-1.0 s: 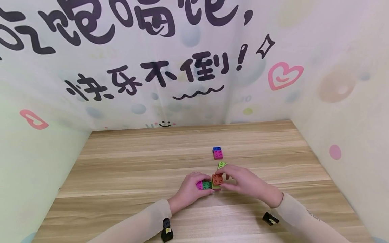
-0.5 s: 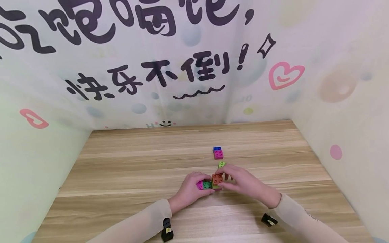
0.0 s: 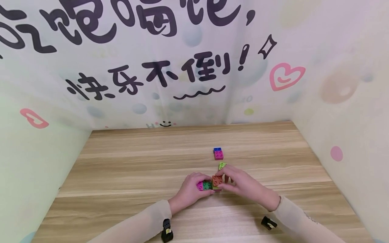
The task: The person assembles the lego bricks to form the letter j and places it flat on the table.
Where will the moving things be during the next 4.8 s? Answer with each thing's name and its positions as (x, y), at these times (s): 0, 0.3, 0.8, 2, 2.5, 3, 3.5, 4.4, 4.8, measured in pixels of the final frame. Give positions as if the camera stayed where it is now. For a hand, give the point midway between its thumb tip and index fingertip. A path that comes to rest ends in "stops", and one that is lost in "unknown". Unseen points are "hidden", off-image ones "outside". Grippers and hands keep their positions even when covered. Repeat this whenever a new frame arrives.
right hand: (215, 182) (216, 182) (215, 182) (224, 168) stops

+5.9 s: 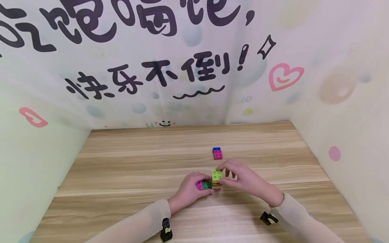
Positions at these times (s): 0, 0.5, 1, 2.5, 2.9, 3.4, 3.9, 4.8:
right hand: (217, 176) (217, 177) (217, 177) (217, 178) (221, 169) (224, 157) (219, 155) (219, 158)

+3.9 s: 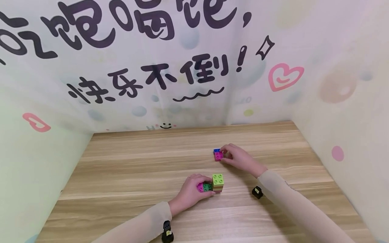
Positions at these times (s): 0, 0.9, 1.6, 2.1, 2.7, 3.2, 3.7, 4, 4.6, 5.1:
pink lego brick: (219, 156) (220, 159) (224, 166) (226, 167) (228, 167) (225, 168) (220, 174) (219, 175) stops
right hand: (220, 156) (220, 160) (224, 166) (227, 168) (227, 168) (225, 170) (220, 174) (219, 176) stops

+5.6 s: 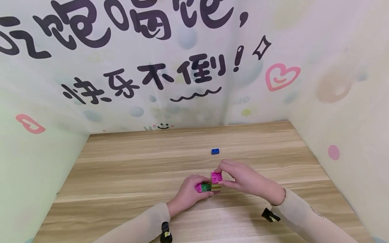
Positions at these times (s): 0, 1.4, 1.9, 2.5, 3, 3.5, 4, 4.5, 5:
orange lego brick: (216, 186) (217, 184) (214, 177) (214, 173) stops
lime green lego brick: (216, 184) (217, 181) (214, 172) (213, 168) stops
pink lego brick: (216, 178) (217, 172) (214, 164) (212, 162) stops
left hand: (212, 187) (207, 188) (204, 188) (202, 188) (202, 186) (201, 185) (201, 186) stops
right hand: (216, 179) (216, 173) (214, 162) (212, 162) (211, 162) (216, 151) (211, 152) (210, 150) (210, 154)

